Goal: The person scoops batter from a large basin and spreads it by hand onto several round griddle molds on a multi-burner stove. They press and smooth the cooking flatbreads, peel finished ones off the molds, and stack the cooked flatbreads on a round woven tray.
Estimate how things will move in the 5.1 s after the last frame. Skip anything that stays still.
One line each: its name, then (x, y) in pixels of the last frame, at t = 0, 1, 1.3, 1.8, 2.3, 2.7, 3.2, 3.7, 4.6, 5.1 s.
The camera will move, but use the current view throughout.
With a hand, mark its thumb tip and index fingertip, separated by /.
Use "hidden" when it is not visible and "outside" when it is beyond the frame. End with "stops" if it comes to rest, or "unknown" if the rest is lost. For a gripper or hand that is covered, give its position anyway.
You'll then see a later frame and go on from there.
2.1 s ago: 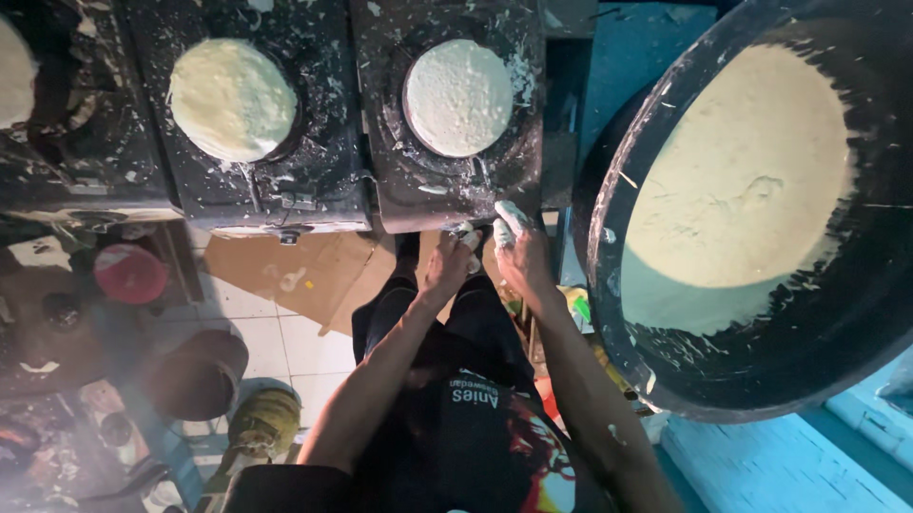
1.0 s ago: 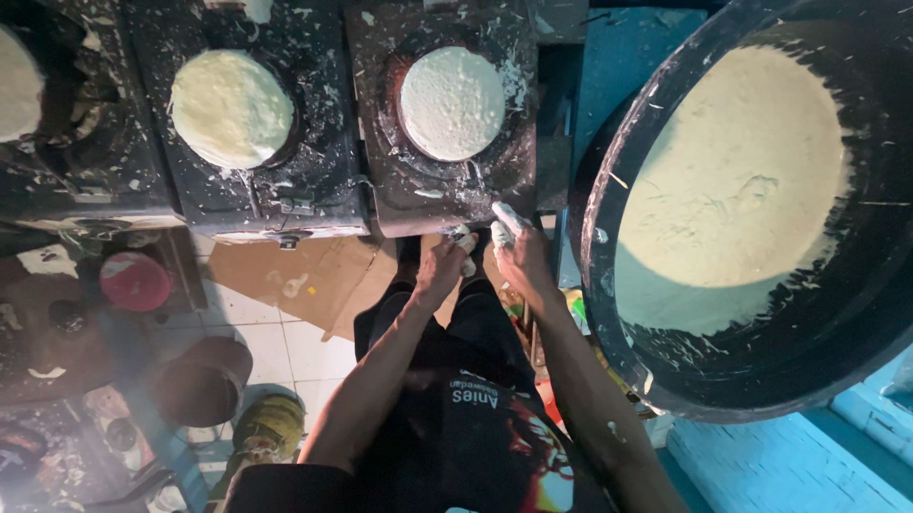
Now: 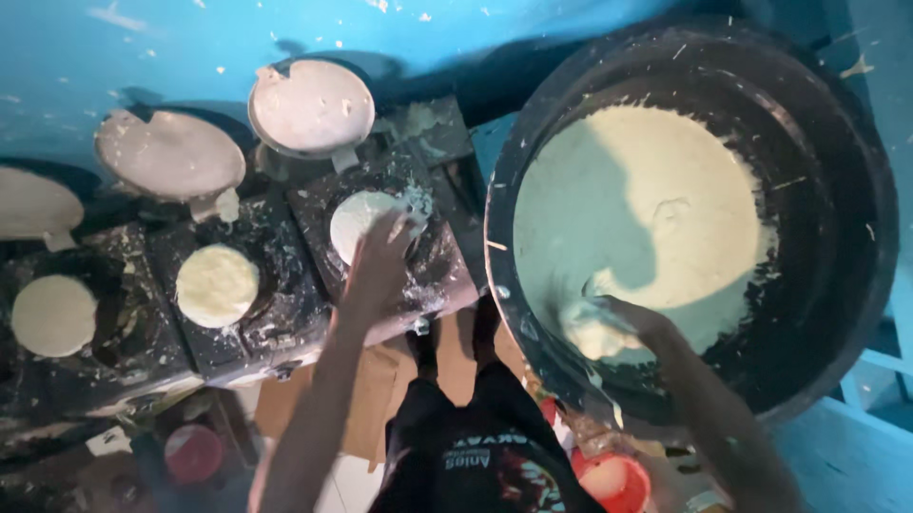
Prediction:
lump of sticky dough: (596, 331) (780, 306) (744, 309) (707, 287) (412, 245) (366, 233) (388, 237) (460, 165) (247, 317) (18, 308)
round white flatbread: (364, 225) (367, 229) (375, 228) (284, 249) (210, 286) stops
round cream flatbread: (54, 315) (54, 315) (54, 315) (54, 315) (54, 315) (54, 315) (54, 315) (54, 315) (55, 299) outside
left hand: (399, 260)/(415, 231) (336, 174)/(331, 171) (370, 199)/(326, 162) (246, 257)/(209, 224) (199, 305)/(148, 281) (191, 335)/(172, 306) (202, 338)/(210, 303) (211, 345)/(207, 300) (33, 308)/(36, 299) outside
right hand: (573, 331)/(574, 321) (837, 321)/(847, 291) (759, 304)/(769, 286) (723, 289)/(735, 268) (415, 246)/(403, 221) (359, 254)/(352, 228) (373, 231)/(380, 202) (445, 179)/(453, 155) (264, 263)/(246, 263) (7, 330)/outside

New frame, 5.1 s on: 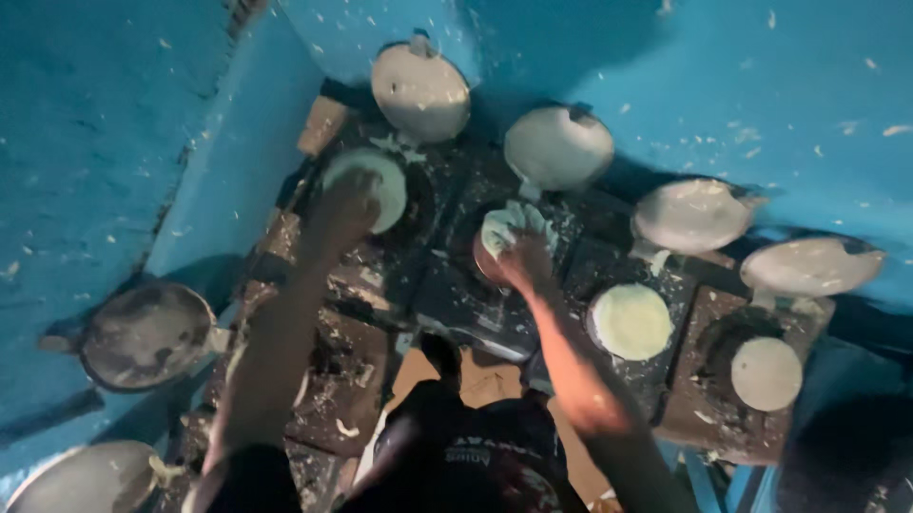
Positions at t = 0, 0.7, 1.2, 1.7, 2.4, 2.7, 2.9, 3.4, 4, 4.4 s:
lump of sticky dough: (514, 229) (492, 266) (575, 241) (594, 254) (370, 177) (368, 196) (395, 176) (400, 152) (411, 167) (429, 232)
round cream flatbread: (365, 190) (367, 192) (367, 192) (367, 191) (249, 377) (264, 373) (264, 373) (264, 373) (264, 373) (246, 365)
left hand: (382, 194)/(383, 167) (386, 231)/(379, 197) (385, 242)/(378, 199) (370, 218)/(375, 193) (261, 399)/(252, 373) (290, 412)/(279, 392) (304, 416)/(280, 388) (291, 406)/(271, 380) (282, 426)/(277, 396) (225, 399)/(224, 379)
right hand: (491, 237)/(491, 220) (495, 280)/(489, 260) (574, 249)/(575, 230) (604, 250)/(597, 241) (380, 190)/(382, 182) (371, 228)/(354, 211) (405, 194)/(409, 185) (389, 174)/(397, 161) (420, 143)/(412, 143) (424, 213)/(417, 209)

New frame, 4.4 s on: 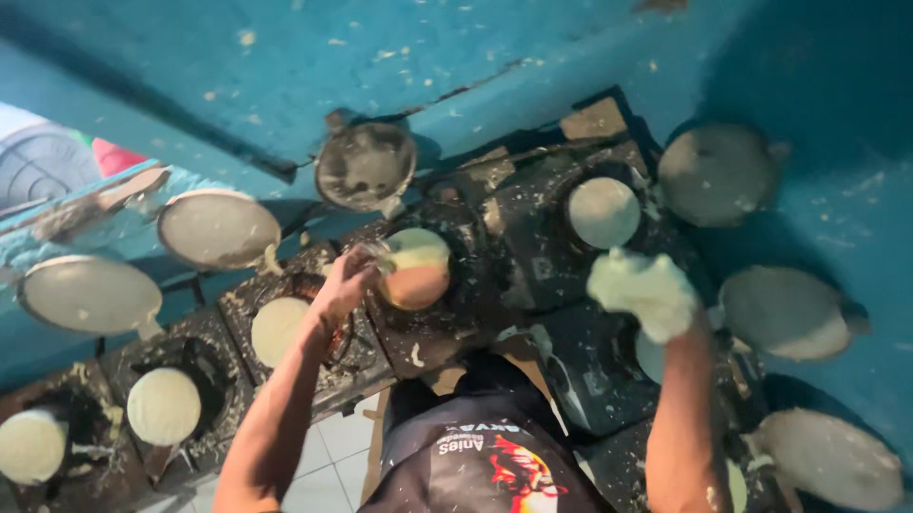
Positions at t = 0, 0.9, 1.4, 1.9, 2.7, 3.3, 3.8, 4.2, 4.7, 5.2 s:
lump of sticky dough: (638, 288) (427, 260) (437, 254) (434, 247) (503, 272) (314, 322) (310, 308) (289, 334) (218, 348) (355, 323)
round cream flatbread: (411, 252) (276, 328) (276, 328) (276, 328) (280, 325) (85, 386) (160, 395) (160, 395) (160, 395) (156, 408)
left hand: (382, 264)/(389, 248) (292, 372)/(285, 348) (309, 361)/(294, 328) (315, 365)/(296, 338) (322, 346)/(299, 336) (76, 415)/(80, 400) (194, 428)/(171, 413) (190, 420)/(169, 400) (170, 453)/(172, 414) (166, 455)/(165, 430)
right hand: (651, 272)/(645, 262) (423, 277)/(417, 248) (427, 267)/(427, 237) (410, 242)/(422, 221) (535, 237)/(500, 234) (311, 327)/(302, 318) (301, 316)/(304, 277) (276, 354)/(270, 336) (219, 346)/(214, 318) (362, 292)/(351, 285)

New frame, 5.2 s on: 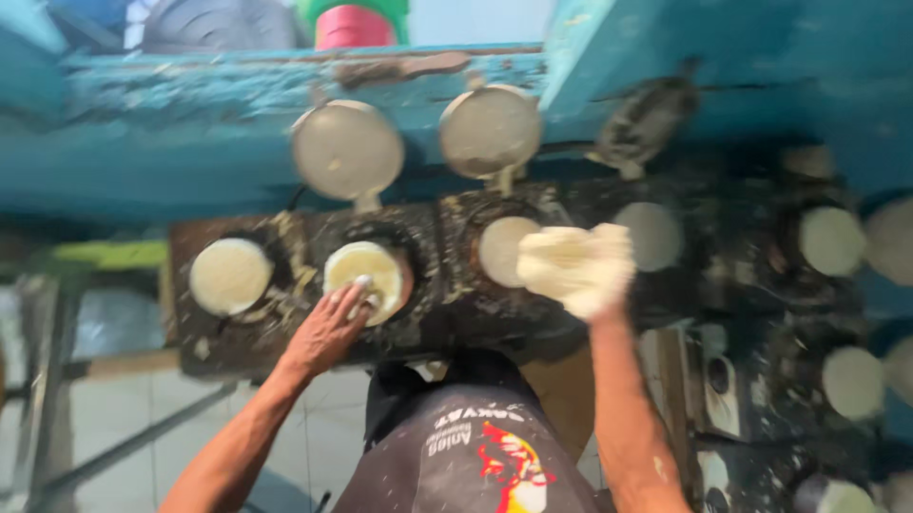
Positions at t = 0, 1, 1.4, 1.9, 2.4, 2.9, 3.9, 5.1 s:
lump of sticky dough: (575, 266) (386, 273) (352, 293) (379, 267) (423, 255) (395, 296) (117, 379) (209, 359)
round cream flatbread: (364, 281) (220, 267) (220, 267) (220, 267) (220, 267) (217, 269) outside outside
left hand: (354, 329)/(366, 305) (250, 321)/(240, 293) (260, 302)/(241, 278) (256, 297)/(237, 280) (283, 271)/(240, 262) (285, 281)/(241, 262) outside outside
right hand: (604, 238)/(578, 230) (379, 281)/(383, 253) (355, 303)/(339, 284) (374, 254)/(378, 235) (416, 246)/(408, 241) (422, 264)/(395, 267) (132, 340)/(103, 347) (219, 325)/(190, 321)

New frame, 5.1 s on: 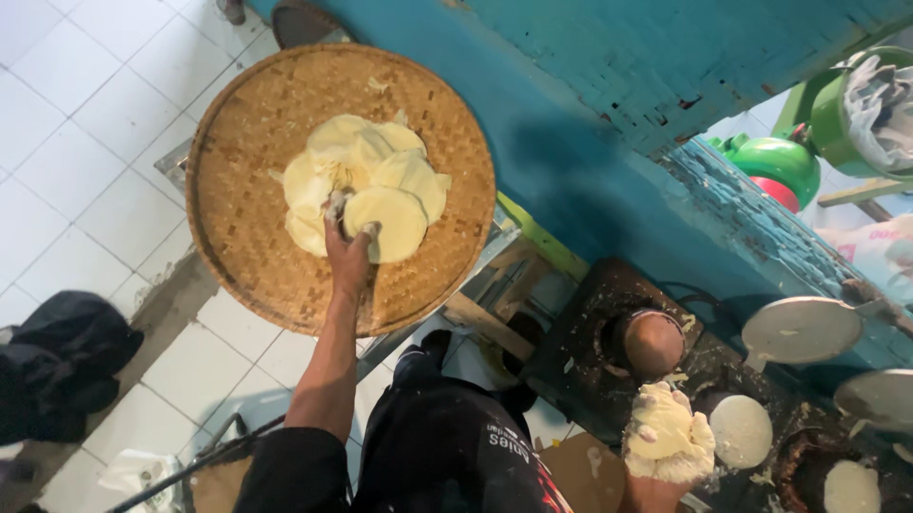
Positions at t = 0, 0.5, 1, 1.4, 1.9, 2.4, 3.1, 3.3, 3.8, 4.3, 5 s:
lump of sticky dough: (666, 430) (672, 440) (663, 342) (653, 348) (635, 340) (699, 356) outside outside outside hidden hidden
left hand: (372, 228)/(342, 195) (402, 258)/(399, 224) (521, 316)/(530, 304) (594, 317)/(595, 303) (576, 313)/(584, 310) (568, 325)/(581, 322) (598, 441)/(605, 427) outside/(623, 506) outside outside outside
right hand: (705, 419)/(679, 394) (678, 444)/(656, 397) (645, 351)/(648, 331) (606, 367)/(624, 343) (621, 345)/(624, 334) (698, 354)/(694, 340) outside outside outside outside outside

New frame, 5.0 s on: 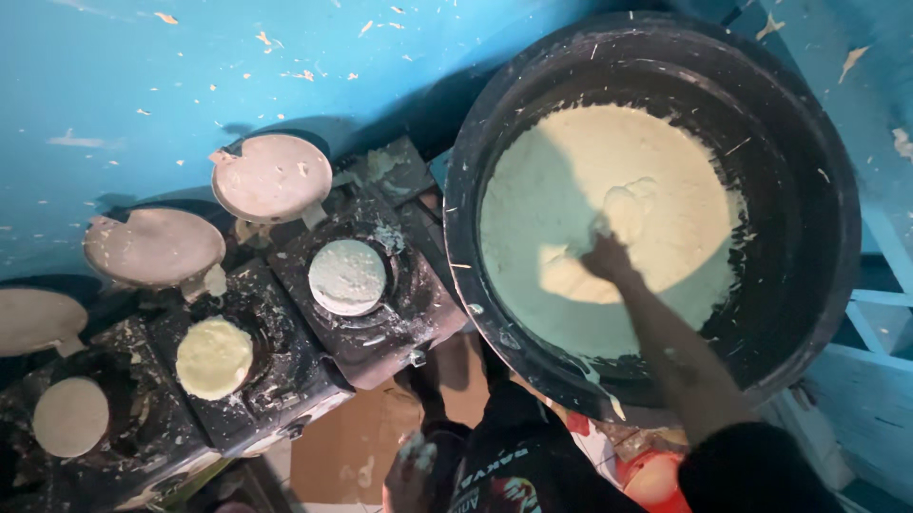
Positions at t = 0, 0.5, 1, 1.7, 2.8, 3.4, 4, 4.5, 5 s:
round white flatbread: (347, 276) (347, 276) (347, 276) (345, 276) (210, 355) (213, 354) (213, 354) (211, 350) (187, 346)
left hand: (429, 441)/(425, 424) (380, 330)/(373, 309) (373, 276)/(339, 237) (316, 251)/(299, 234) (191, 375)/(151, 361) (224, 398)/(227, 364) (222, 416)/(222, 379) (252, 344)/(230, 336) (200, 358)/(188, 345)
right hand: (579, 255)/(583, 250) (636, 353)/(632, 342) (847, 144)/(825, 146) (693, 273)/(664, 262) (353, 276)/(345, 251) (326, 304)/(319, 281) (357, 284)/(354, 266) (379, 208)/(380, 191) (395, 247)/(389, 238)

